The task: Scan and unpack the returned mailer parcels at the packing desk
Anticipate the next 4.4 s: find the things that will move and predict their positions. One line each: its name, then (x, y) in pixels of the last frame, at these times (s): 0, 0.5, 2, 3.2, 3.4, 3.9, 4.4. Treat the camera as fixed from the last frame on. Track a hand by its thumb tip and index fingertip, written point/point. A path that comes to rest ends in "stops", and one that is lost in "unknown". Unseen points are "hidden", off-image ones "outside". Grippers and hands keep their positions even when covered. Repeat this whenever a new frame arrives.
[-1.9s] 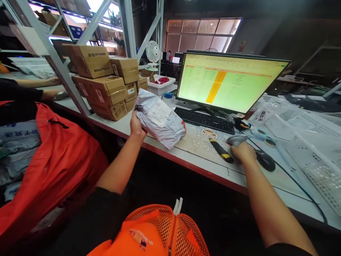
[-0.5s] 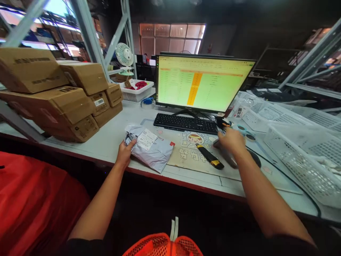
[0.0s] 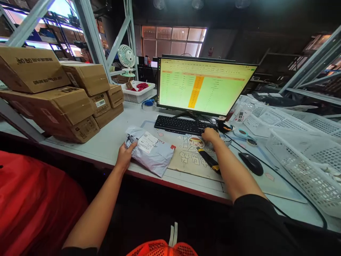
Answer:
grey mailer bag with red lettering: (151, 151) (135, 134) (166, 160) (166, 146) (156, 153) (170, 159) (167, 155)
black and yellow utility knife: (209, 160) (213, 163) (205, 157) (207, 176) stops
left hand: (138, 142)/(135, 140) (133, 142)/(126, 141) (156, 151)/(158, 148) (155, 139)/(156, 141) (146, 136)/(148, 136) (164, 152)/(163, 152) (161, 144)/(162, 140)
right hand: (203, 136)/(204, 134) (202, 153)/(201, 145) (205, 154)/(204, 150) (160, 155)/(162, 158) (159, 168)/(164, 172) (167, 170)/(167, 169) (161, 172)/(162, 173)

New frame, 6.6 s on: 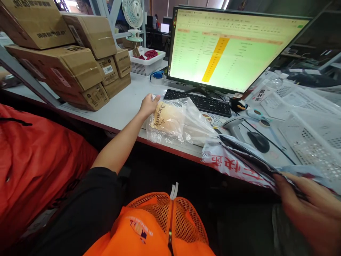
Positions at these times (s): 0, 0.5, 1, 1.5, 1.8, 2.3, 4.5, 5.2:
grey mailer bag with red lettering: (250, 165) (220, 154) (232, 159) (232, 159) (232, 159) (232, 159) hidden hidden
clear plastic bag: (177, 122) (171, 125) (164, 126) (166, 125) (172, 130) (171, 129) hidden hidden
frosted zip pouch with yellow item: (168, 119) (164, 125) (164, 128) (162, 128) (169, 131) (167, 132) (179, 122) (197, 122)
left hand: (159, 96)/(154, 101) (168, 132)/(169, 125) (168, 120)/(169, 124) (176, 129)/(175, 135) (171, 145)/(163, 154) (161, 131)/(164, 119) (193, 110)/(181, 116) (190, 146)/(183, 131)
right hand: (266, 172)/(266, 170) (242, 156)/(240, 145) (169, 124)/(170, 125) (181, 117)/(181, 118) (192, 113)/(191, 115) (183, 118)/(185, 121) (211, 148)/(220, 119) (203, 136)/(200, 134)

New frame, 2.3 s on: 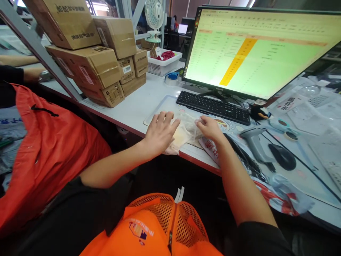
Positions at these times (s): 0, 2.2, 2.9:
frosted zip pouch with yellow item: (178, 135) (195, 126) (214, 129)
left hand: (172, 133)/(177, 121) (213, 116)/(198, 121) (205, 153)/(197, 136)
right hand: (196, 122)/(198, 125) (228, 158)/(241, 128) (221, 145)/(215, 142)

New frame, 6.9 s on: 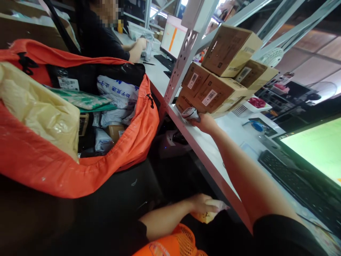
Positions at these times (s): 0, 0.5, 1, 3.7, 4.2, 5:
grey handheld barcode scanner: (192, 115) (311, 141) hidden outside stops
frosted zip pouch with yellow item: (209, 210) (207, 218) (201, 220) hidden hidden hidden
left hand: (221, 214)/(214, 211) (221, 219)/(212, 217) (216, 224)/(204, 218) unknown
right hand: (194, 122)/(198, 120) (296, 159)/(306, 159) unknown

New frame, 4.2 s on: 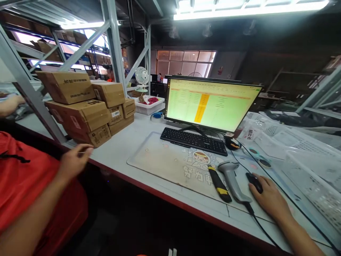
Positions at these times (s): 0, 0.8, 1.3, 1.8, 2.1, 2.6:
left hand: (94, 147)/(92, 150) (142, 150)/(142, 151) (142, 150)/(141, 151) stops
right hand: (249, 182)/(250, 174) (249, 182)/(249, 174) (279, 184)/(276, 183) (289, 183)/(285, 179) (286, 185)/(279, 183) (284, 191)/(277, 186)

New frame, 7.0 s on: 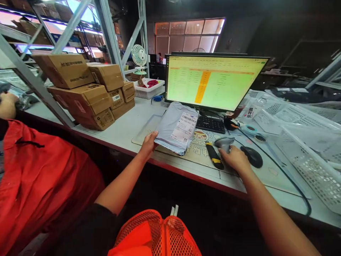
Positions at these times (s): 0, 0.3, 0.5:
grey handheld barcode scanner: (225, 146) (229, 145) (236, 130)
flat grey mailer with white label: (177, 128) (173, 142) (173, 141)
right hand: (220, 149)/(228, 149) (224, 148)/(226, 149) (230, 140)/(241, 145)

